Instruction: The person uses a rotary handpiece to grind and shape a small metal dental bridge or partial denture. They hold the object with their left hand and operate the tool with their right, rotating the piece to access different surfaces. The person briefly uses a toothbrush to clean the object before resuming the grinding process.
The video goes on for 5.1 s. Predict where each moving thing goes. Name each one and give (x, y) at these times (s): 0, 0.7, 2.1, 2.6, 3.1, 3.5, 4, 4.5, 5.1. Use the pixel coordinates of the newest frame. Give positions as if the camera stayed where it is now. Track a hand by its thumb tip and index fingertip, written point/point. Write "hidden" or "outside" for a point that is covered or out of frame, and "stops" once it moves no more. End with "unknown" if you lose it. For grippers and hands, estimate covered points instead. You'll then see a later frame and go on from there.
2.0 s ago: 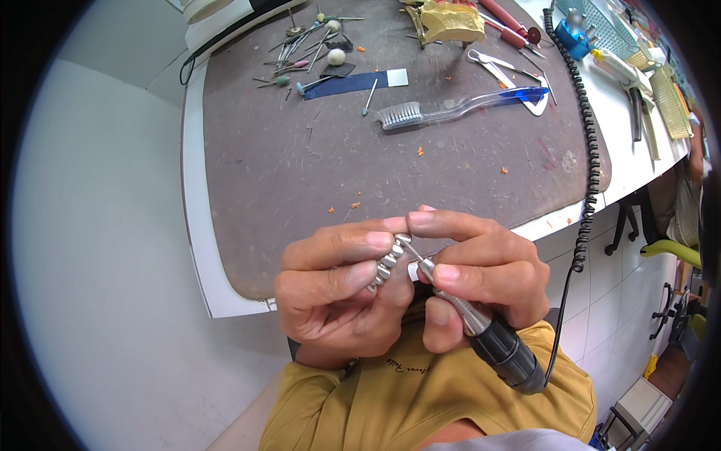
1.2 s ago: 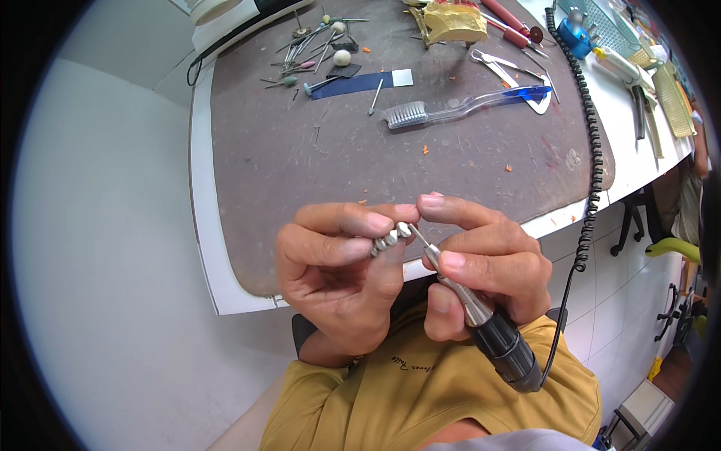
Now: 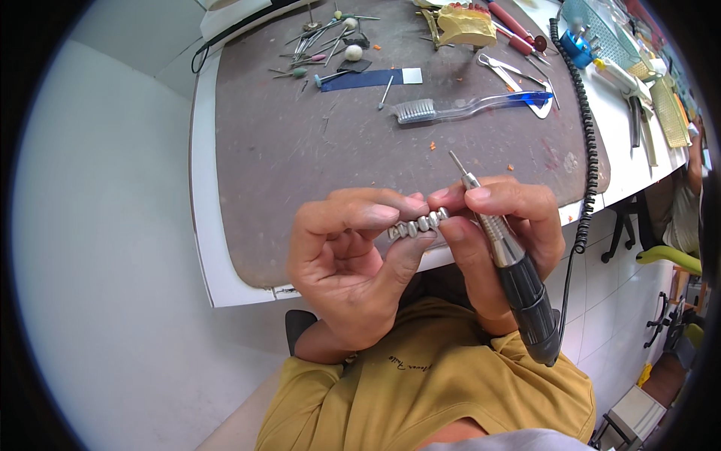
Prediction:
silver metal dental bridge: (418, 224) (419, 226) (407, 246) stops
black and silver rotary handpiece: (513, 267) (513, 262) (493, 323) stops
left hand: (428, 245)/(371, 217) (428, 247)/(385, 214) (426, 244)/(394, 232) unknown
right hand: (437, 225)/(472, 193) (437, 220)/(464, 190) (419, 287)/(454, 268) stops

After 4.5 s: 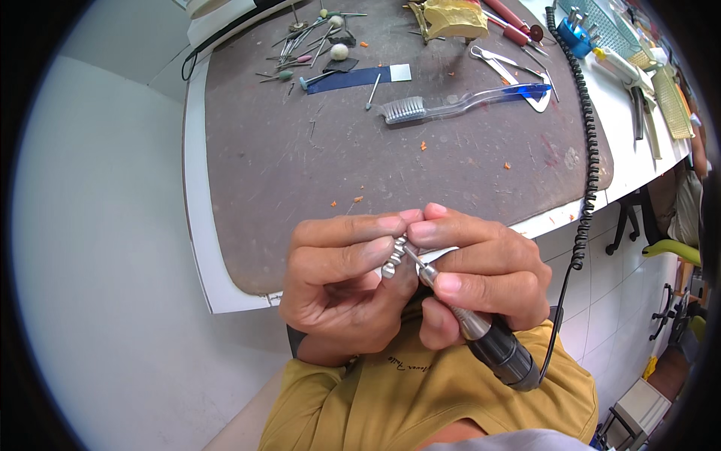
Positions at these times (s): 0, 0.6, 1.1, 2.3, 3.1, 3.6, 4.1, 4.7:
left hand: (420, 259)/(380, 252) (422, 260)/(380, 251) (420, 259)/(380, 250) (420, 255)/(382, 242) (419, 257)/(380, 243) (417, 257)/(381, 247) (416, 261)/(381, 248) (406, 255)/(372, 246)

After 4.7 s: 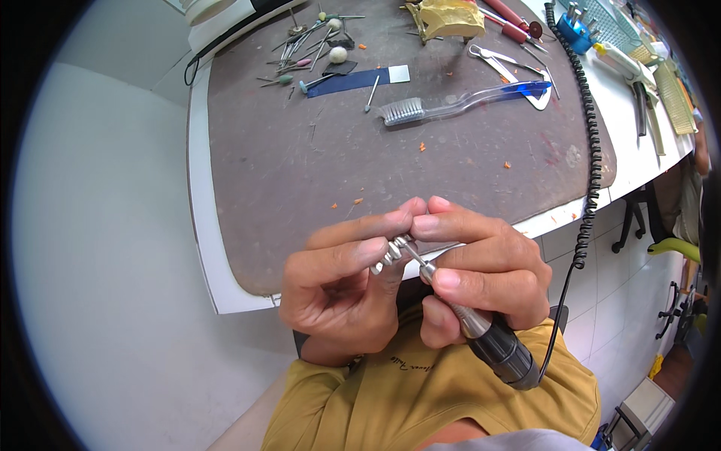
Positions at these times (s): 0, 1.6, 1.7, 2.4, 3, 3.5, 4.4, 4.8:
silver metal dental bridge: (390, 255) (397, 251) (397, 251) (397, 246) (401, 245) (397, 245) stops
left hand: (405, 257)/(370, 248) (413, 263)/(381, 244) (414, 262)/(382, 242) (416, 258)/(378, 232) (420, 255)/(382, 233) (416, 253)/(380, 230) stops
right hand: (409, 289)/(438, 269) (401, 295)/(423, 279) (400, 294)/(423, 278) (402, 290)/(422, 268) (405, 288)/(425, 263) (406, 287)/(423, 263) stops

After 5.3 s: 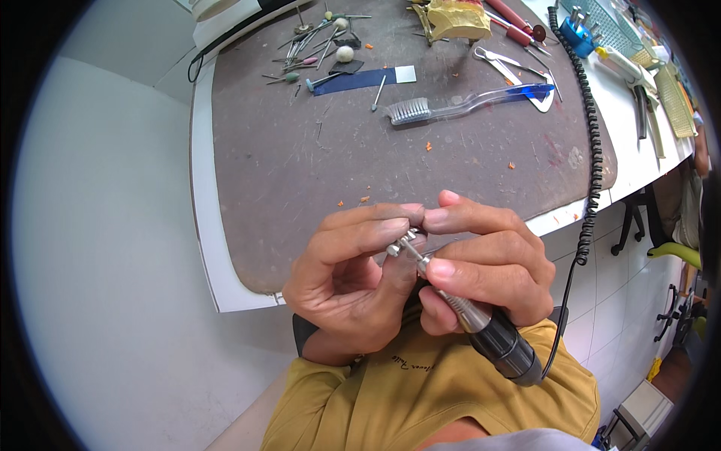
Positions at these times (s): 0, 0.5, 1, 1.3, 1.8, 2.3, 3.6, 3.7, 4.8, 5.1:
left hand: (418, 250)/(389, 226) (423, 257)/(387, 225) (419, 258)/(382, 236) (413, 252)/(379, 239) (417, 257)/(378, 247) (419, 259)/(388, 246) (418, 249)/(397, 230) (419, 248)/(399, 229) (417, 250)/(393, 237) (418, 250)/(395, 239)
right hand: (409, 290)/(427, 261) (409, 286)/(427, 257) (409, 289)/(426, 265) (410, 295)/(426, 275) (407, 300)/(423, 281) unknown

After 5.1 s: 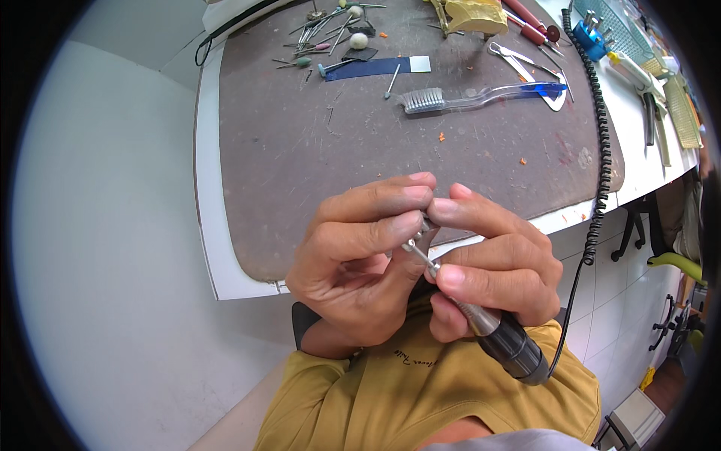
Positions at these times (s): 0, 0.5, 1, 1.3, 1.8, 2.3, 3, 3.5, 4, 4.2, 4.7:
silver metal dental bridge: (415, 236) (412, 236) (410, 236) (408, 234) (408, 236) (408, 236) (412, 236) (422, 226) (423, 224) (398, 192) (405, 208)
black and silver rotary handpiece: (493, 327) (491, 326) (489, 327) (487, 324) (488, 325) (488, 324) (490, 325) (509, 319) (501, 324) (533, 308) (513, 270)
left hand: (428, 239)/(407, 226) (425, 240)/(404, 227) (425, 240)/(403, 227) (424, 241)/(397, 226) (421, 238)/(398, 228) (420, 238)/(401, 228) (420, 236)/(401, 223) (426, 225)/(408, 206) (422, 224)/(409, 204) (411, 213)/(373, 162) (401, 226)/(365, 191)
right hand: (416, 309)/(442, 270) (415, 314)/(436, 271) (414, 318)/(437, 269) (412, 302)/(433, 267) (412, 306)/(429, 269) (411, 313)/(433, 268) (413, 315)/(431, 268) (430, 286)/(464, 256) (431, 283)/(459, 259) (467, 270)/(504, 237) (426, 224)/(463, 191)

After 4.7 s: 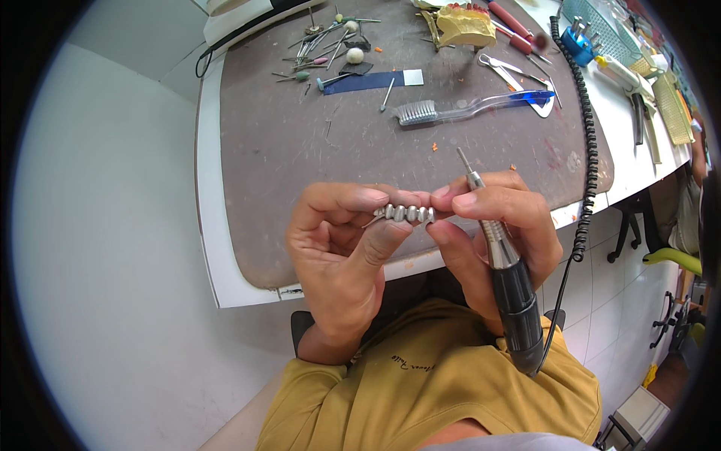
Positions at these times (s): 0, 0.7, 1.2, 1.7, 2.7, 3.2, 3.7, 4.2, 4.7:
silver metal dental bridge: (403, 213) (411, 221) (412, 221) (407, 225) (410, 247) stops
black and silver rotary handpiece: (507, 268) (508, 269) (508, 269) (506, 270) (489, 314) (488, 315) (491, 314) (500, 315) (501, 312)
left hand: (400, 230)/(365, 198) (404, 238)/(366, 210) (407, 241)/(367, 212) (420, 236)/(368, 212) (427, 256)/(384, 244) (431, 254)/(385, 245) stops
right hand: (423, 229)/(457, 196) (427, 232)/(457, 202) (427, 233)/(457, 204) (426, 231)/(452, 204) (417, 281)/(456, 256) (417, 278)/(446, 258) (421, 278)/(450, 257) (427, 279)/(460, 263) (431, 298)/(464, 259)

